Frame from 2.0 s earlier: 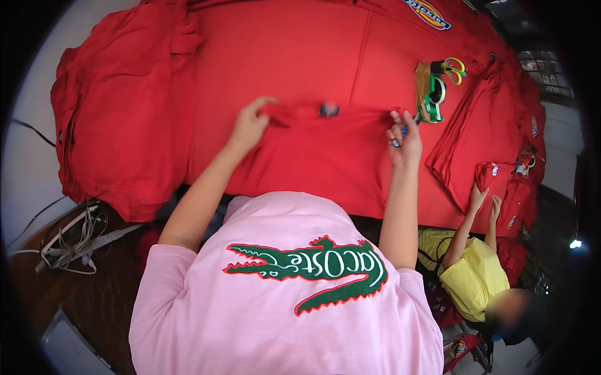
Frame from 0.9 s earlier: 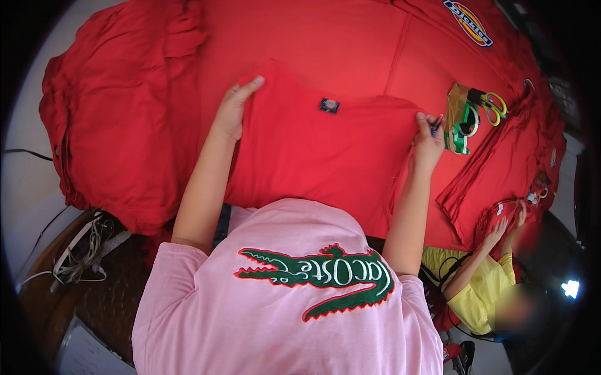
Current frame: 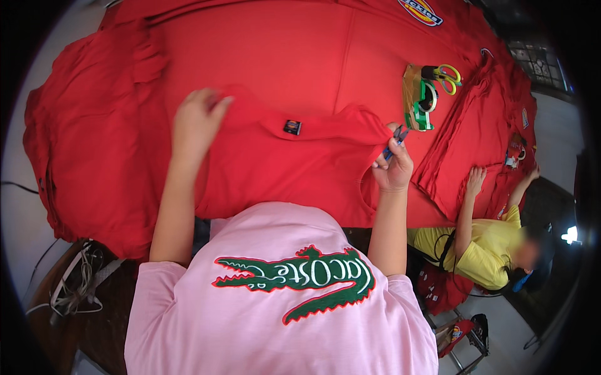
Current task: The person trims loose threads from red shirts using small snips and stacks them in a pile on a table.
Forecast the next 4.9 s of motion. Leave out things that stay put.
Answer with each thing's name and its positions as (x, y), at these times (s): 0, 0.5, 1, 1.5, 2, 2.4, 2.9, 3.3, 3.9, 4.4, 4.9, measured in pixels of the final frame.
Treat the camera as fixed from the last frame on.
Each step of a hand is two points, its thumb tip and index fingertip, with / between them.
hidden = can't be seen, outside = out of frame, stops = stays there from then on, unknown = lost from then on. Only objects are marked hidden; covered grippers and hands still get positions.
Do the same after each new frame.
red sleeveless shirt: (291, 164) (289, 189) (283, 191) (285, 190) (283, 192) (282, 194) (282, 195) (282, 196) (281, 196) (281, 197) (292, 191)
blue thread snips: (394, 142) (391, 158) (342, 174) (344, 157) (342, 162) (340, 162) (344, 162) (338, 166) (336, 170) (339, 166) (364, 168)
left hand: (231, 106)/(220, 99) (329, 156)/(325, 144) (319, 163)/(321, 156) (323, 157)/(323, 153) (317, 156)/(324, 144) (316, 157)/(323, 144) (317, 158)/(322, 146) (315, 160)/(318, 149) stops
right hand: (395, 141)/(389, 131) (380, 152)/(381, 153) (331, 173)/(332, 171) (339, 159)/(334, 155) (329, 163)/(335, 158) (328, 162)/(334, 157) (331, 162)/(334, 158) (326, 166)/(331, 160) (324, 170)/(328, 165) (333, 163)/(334, 161) (358, 145)/(357, 145)

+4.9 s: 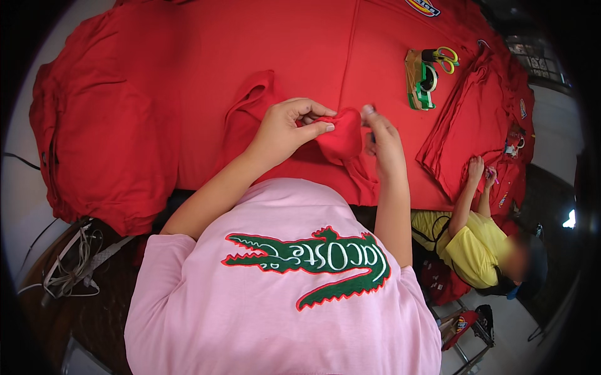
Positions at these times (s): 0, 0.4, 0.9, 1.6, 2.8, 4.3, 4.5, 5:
red sleeveless shirt: (305, 155) (321, 142) (311, 138) (318, 148) (331, 155) (306, 115) (305, 121) (312, 115)
blue thread snips: (373, 137) (405, 102) (436, 168) (410, 165) (410, 100) hidden hidden hidden
left hand: (327, 128)/(330, 116) (333, 80)/(336, 71) (337, 56)/(339, 47) (237, 165)/(225, 153) (260, 179)/(258, 176) (259, 143)/(251, 118) (255, 146)/(243, 120) (307, 172)/(308, 142)
right hand: (367, 114)/(365, 116) (381, 94)/(384, 95) (421, 158)/(419, 160) (397, 159)/(401, 158) (394, 99)/(393, 94) (383, 164)/(379, 148) (403, 176)/(403, 163) (384, 219)/(389, 211)

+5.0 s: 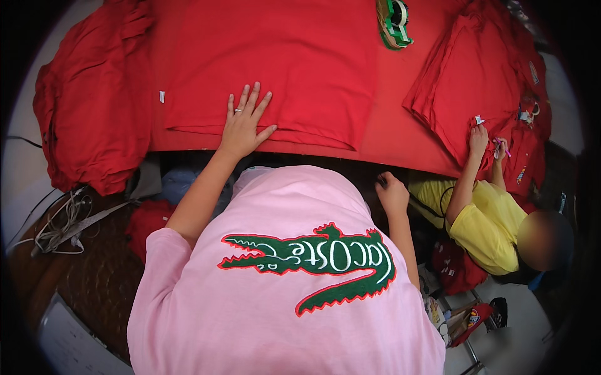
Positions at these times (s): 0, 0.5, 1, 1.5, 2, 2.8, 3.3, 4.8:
red sleeveless shirt: (272, 66) (258, 64) (259, 62) (273, 35) (265, 35) (249, 38) (275, 51) (296, 46)
left hand: (275, 126)/(270, 92) (292, 140)/(291, 106) (179, 128)/(177, 120) (189, 93)/(187, 92) (190, 118)/(184, 111) (149, 81)/(155, 79) (214, 110)/(213, 105) (251, 52)/(259, 30)
right hand: (376, 183)/(382, 173) (361, 128)/(356, 118) (389, 114)/(384, 110) (401, 90)/(405, 89) (387, 83)/(391, 80) (447, 98)/(442, 96) (349, 115)/(352, 108) (325, 40)/outside

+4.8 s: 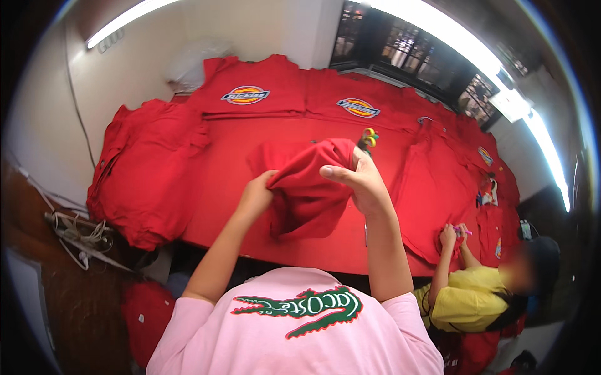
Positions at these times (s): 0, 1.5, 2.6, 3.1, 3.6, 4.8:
red sleeveless shirt: (305, 183) (281, 190) (239, 275) (228, 295) (237, 289) (271, 210)
left hand: (279, 187)/(284, 174) (145, 154)/(154, 150) (158, 233)/(155, 229) (116, 322)/(119, 293) (108, 128)/(97, 103) (198, 230)/(197, 220)
right hand: (317, 172)/(318, 155) (424, 174)/(430, 165) (322, 306)/(323, 307) (477, 242)/(482, 236) (539, 178)/(553, 161) (344, 232)/(353, 225)

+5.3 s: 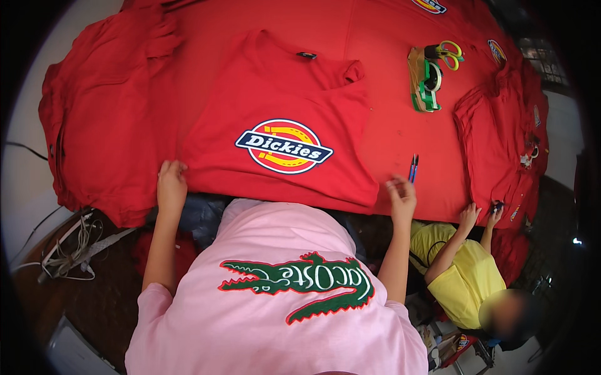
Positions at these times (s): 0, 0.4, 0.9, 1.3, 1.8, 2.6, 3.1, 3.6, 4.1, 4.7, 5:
red sleeveless shirt: (282, 136) (285, 137) (288, 125) (296, 127) (291, 122) (287, 112) (286, 121) (284, 125) (304, 128) (305, 135) (308, 146)
blue thread snips: (413, 170) (416, 164) (369, 157) (401, 170) (414, 121) (404, 70) (409, 78) (374, 163) (421, 162) (364, 148) (276, 141)
left hand: (180, 172)/(182, 163) (363, 93)/(355, 85) (358, 37)/(359, 28) (361, 34)/(358, 22) (242, 9)/(228, 11) (208, 15)/(223, 16) (217, 33)/(223, 39) (190, 141)/(183, 137) (186, 154)/(189, 137) (185, 146)/(176, 142) (224, 151)/(217, 144)
right hand: (388, 185)/(395, 178) (414, 165)/(419, 160) (353, 164)/(351, 149) (384, 170)/(385, 169) (405, 119)/(400, 116) (401, 48)/(404, 45) (392, 77)/(394, 72) (359, 164)/(368, 157) (407, 163)/(413, 157) (349, 157)/(343, 142) (280, 138)/(265, 129)

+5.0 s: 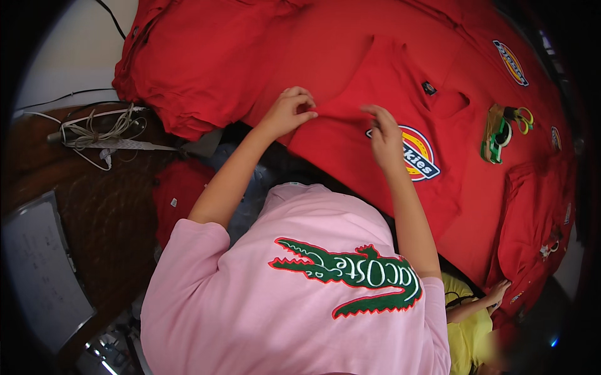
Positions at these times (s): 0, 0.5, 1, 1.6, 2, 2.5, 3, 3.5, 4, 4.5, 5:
red sleeveless shirt: (390, 145) (389, 146) (394, 145) (402, 144) (399, 146) (402, 152) (393, 144) (395, 146) (402, 144) (411, 128) (419, 155)
blue thread snips: (374, 124) (367, 119) (358, 122) (432, 162) (468, 215) (469, 223) (466, 214) (480, 167) (484, 172) stops
left hand: (316, 113)/(312, 105) (332, 122)/(333, 110) (341, 125)/(340, 121) (309, 91)/(308, 89) (422, 174)/(433, 170) (444, 197)/(441, 194) (442, 188)/(442, 186) (364, 47)/(364, 46) (399, 38)/(408, 52) (369, 7)/(404, 35) outside/(394, 23)
right hand: (375, 125)/(367, 109) (363, 125)/(362, 118) (348, 127)/(353, 123) (423, 161)/(427, 156) (453, 205)/(458, 203) (451, 213)/(455, 203) (451, 207)/(453, 205) (472, 170)/(478, 169) (471, 121)/(469, 127) (481, 182)/(471, 167) (505, 226)/(484, 204)

